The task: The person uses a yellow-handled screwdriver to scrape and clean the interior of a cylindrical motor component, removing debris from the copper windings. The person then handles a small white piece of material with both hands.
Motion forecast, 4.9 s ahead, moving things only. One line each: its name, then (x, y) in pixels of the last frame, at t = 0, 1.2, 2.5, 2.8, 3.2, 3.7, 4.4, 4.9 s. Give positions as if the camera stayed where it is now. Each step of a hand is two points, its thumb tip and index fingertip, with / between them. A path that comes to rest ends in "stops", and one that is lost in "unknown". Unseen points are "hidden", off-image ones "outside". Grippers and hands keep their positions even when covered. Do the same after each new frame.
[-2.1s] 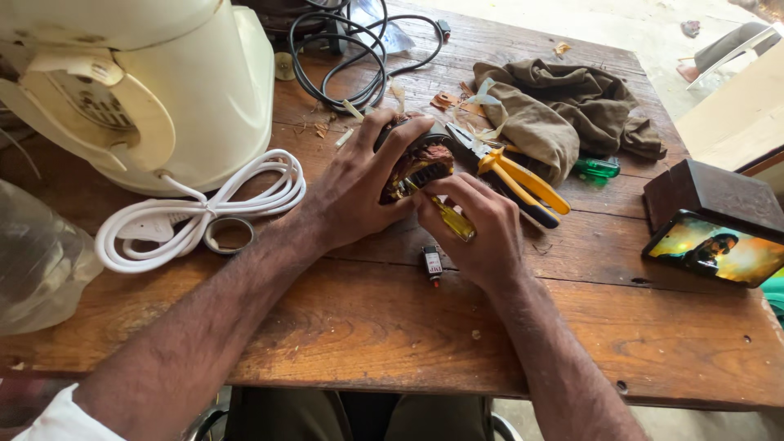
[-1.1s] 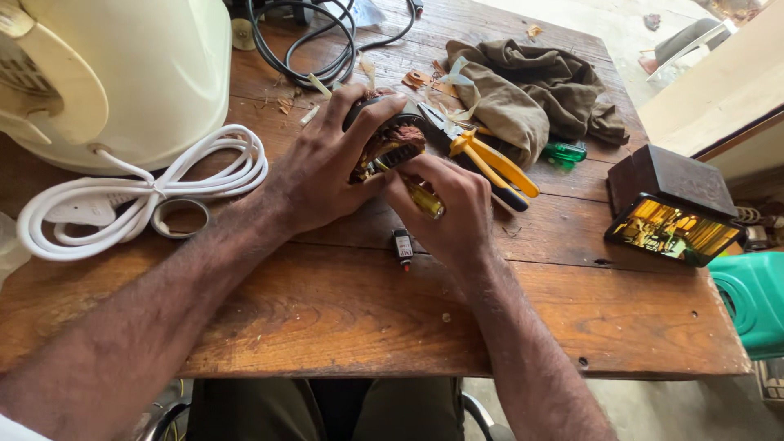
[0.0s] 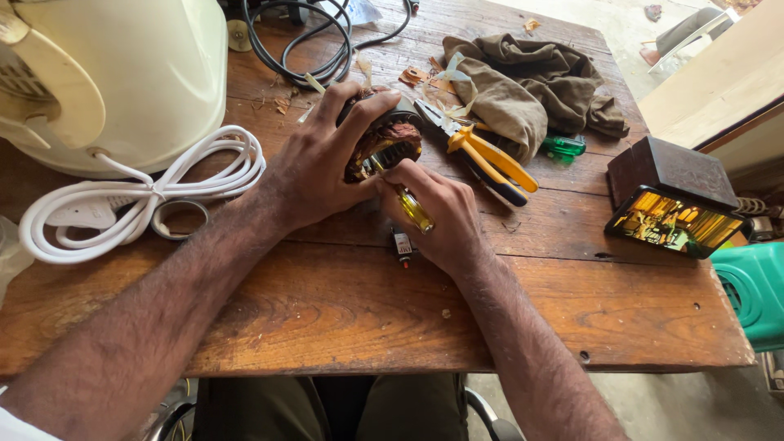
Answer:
cylindrical motor stator with copper windings: (383, 138) (388, 160) (394, 171) (390, 176) (392, 177) (399, 176) (401, 173) (411, 166)
yellow-handled screwdriver: (407, 201) (443, 222) (449, 229) (449, 235) (461, 222) (467, 222) (443, 230) (456, 234)
left hand: (391, 183)/(390, 96) (399, 189)/(394, 120) (403, 199)/(402, 130) (401, 202)/(397, 134) (399, 202)/(393, 137) (406, 198)/(400, 135) (418, 207)/(415, 126) (427, 206)/(425, 123)
right hand: (381, 193)/(388, 181) (417, 184)/(424, 204) (419, 191)/(424, 209) (420, 195)/(425, 212) (440, 179)/(444, 199) (445, 181)/(448, 203) (424, 228)/(429, 210) (446, 227)/(449, 212)

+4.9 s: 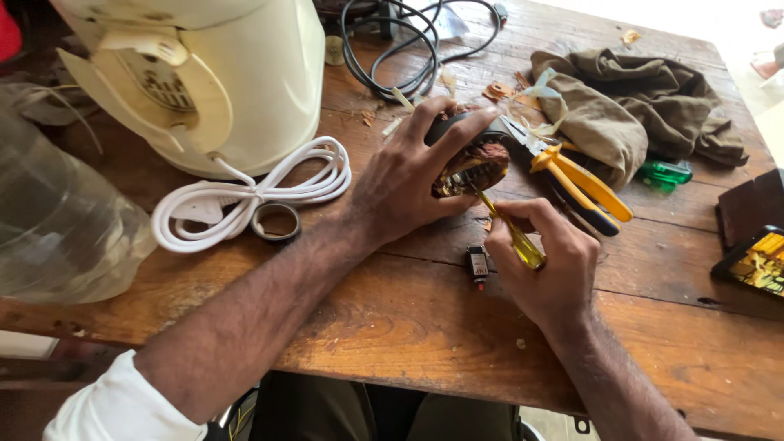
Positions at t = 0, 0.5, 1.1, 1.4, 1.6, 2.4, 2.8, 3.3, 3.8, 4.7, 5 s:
cylindrical motor stator with copper windings: (469, 158) (469, 146) (477, 136) (476, 133) (469, 140) (459, 153) (460, 154) (459, 155) (457, 151) (453, 145) (454, 143)
yellow-handled screwdriver: (510, 229) (511, 220) (522, 207) (523, 207) (511, 212) (496, 216) (492, 217) (486, 221) (488, 222) (485, 215) (482, 216)
left hand: (482, 203)/(488, 113) (485, 197)/(483, 98) (485, 184)/(482, 85) (485, 179)/(482, 81) (477, 184)/(477, 88) (463, 195)/(471, 108) (464, 195)/(473, 110) (462, 198)/(470, 111) (459, 197)/(466, 109) (458, 191)/(455, 91) (458, 188)/(452, 90)
right hand: (500, 221)/(504, 207) (496, 203)/(491, 191) (509, 194)/(501, 182) (505, 190)/(498, 181) (493, 190)/(493, 182) (482, 204)/(487, 194) (478, 206)/(480, 197) (473, 219)/(475, 202) (475, 219)/(476, 199) (465, 210)/(482, 209) (463, 211)/(480, 210)

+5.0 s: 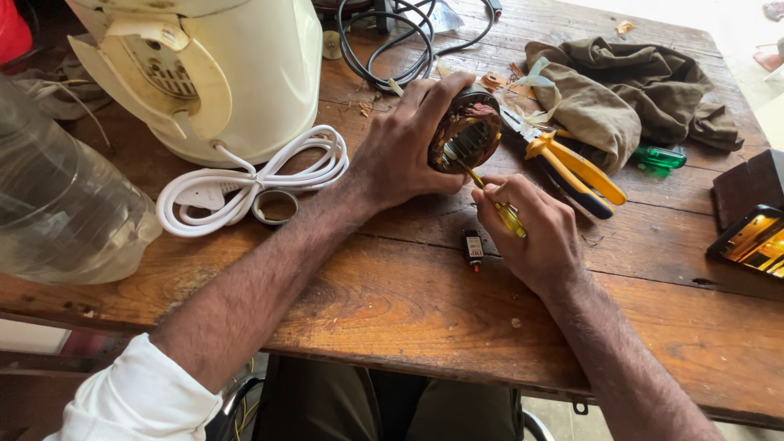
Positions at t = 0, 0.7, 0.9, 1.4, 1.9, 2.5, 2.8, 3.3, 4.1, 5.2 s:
cylindrical motor stator with copper windings: (466, 131) (455, 132) (459, 139) (460, 145) (459, 139) (457, 131) (455, 129) (455, 139) (449, 135) (449, 137)
yellow-handled screwdriver: (496, 203) (517, 197) (517, 202) (490, 210) (485, 206) (478, 203) (477, 201) (517, 209) (538, 199) (498, 209)
left hand: (468, 177)/(465, 76) (466, 178)/(451, 75) (466, 186)/(464, 88) (462, 194)/(471, 100) (463, 185)/(466, 86) (462, 180)/(463, 77) (460, 176)/(457, 73) (459, 189)/(467, 93) (442, 136)/(439, 102) (449, 199)/(455, 87)
right hand: (476, 198)/(494, 197) (504, 180)/(517, 181) (504, 187)/(517, 190) (474, 207)/(486, 197) (475, 212)/(479, 198) (468, 212)/(469, 199) (466, 211)/(467, 196) (501, 193)/(515, 196) (528, 175)/(542, 181) (477, 206)/(496, 195)

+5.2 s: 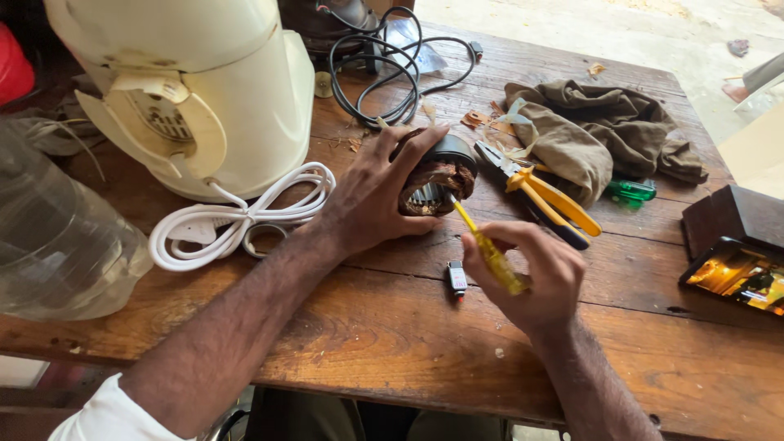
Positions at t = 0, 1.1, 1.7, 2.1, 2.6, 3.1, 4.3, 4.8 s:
yellow-handled screwdriver: (484, 244) (465, 236) (443, 225) (443, 223) (441, 219) (441, 214) (460, 238) (447, 237)
left hand: (439, 231)/(442, 129) (452, 225)/(442, 125) (450, 223)/(437, 123) (449, 218)/(439, 117) (450, 213)/(439, 113) (454, 222)/(440, 117) (458, 226)/(445, 129) (447, 222)/(443, 127)
right hand: (464, 241)/(482, 230) (450, 231)/(461, 220) (436, 240)/(436, 213) (437, 234)/(435, 210) (440, 235)/(436, 212) (444, 234)/(440, 211) (446, 236)/(450, 225) (443, 246)/(439, 225)

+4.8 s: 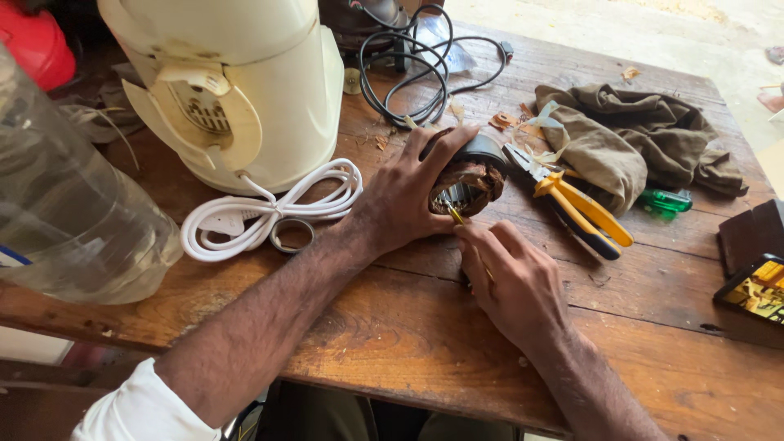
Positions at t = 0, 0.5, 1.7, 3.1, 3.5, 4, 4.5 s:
cylindrical motor stator with copper windings: (468, 175) (469, 175) (468, 170) (467, 159) (471, 176) stops
yellow-handled screwdriver: (470, 240) (480, 244) (476, 251) (465, 229) (507, 229) (476, 241) (474, 240)
left hand: (470, 225)/(473, 128) (475, 226)/(472, 127) (483, 222)/(465, 118) (470, 176)/(450, 109) (477, 233)/(473, 131) stops
right hand: (466, 249)/(462, 227) (464, 241)/(464, 224) (462, 242)/(458, 218) (459, 229)/(456, 194) (497, 219)/(496, 204) (465, 241)/(462, 221) (459, 236)/(457, 220)

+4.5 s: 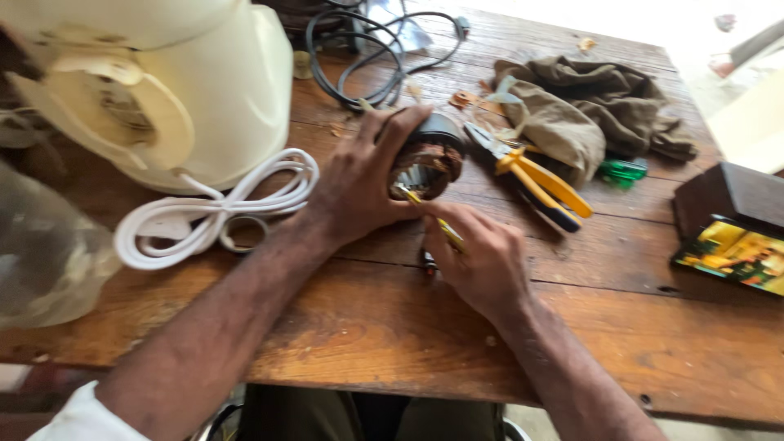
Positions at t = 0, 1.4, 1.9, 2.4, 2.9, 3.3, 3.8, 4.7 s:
left hand: (442, 215)/(425, 109) (415, 183)/(422, 104) (405, 183)/(423, 104) (425, 219)/(425, 108) (427, 215)/(426, 107) (431, 215)/(424, 108) (432, 210)/(426, 108) (407, 204)/(420, 108)
right hand: (424, 220)/(420, 204) (436, 217)/(437, 197) (428, 226)/(422, 209) (427, 226)/(423, 209) (429, 226)/(425, 209) (428, 224)/(421, 209) (431, 215)/(430, 203) (427, 223)/(424, 205)

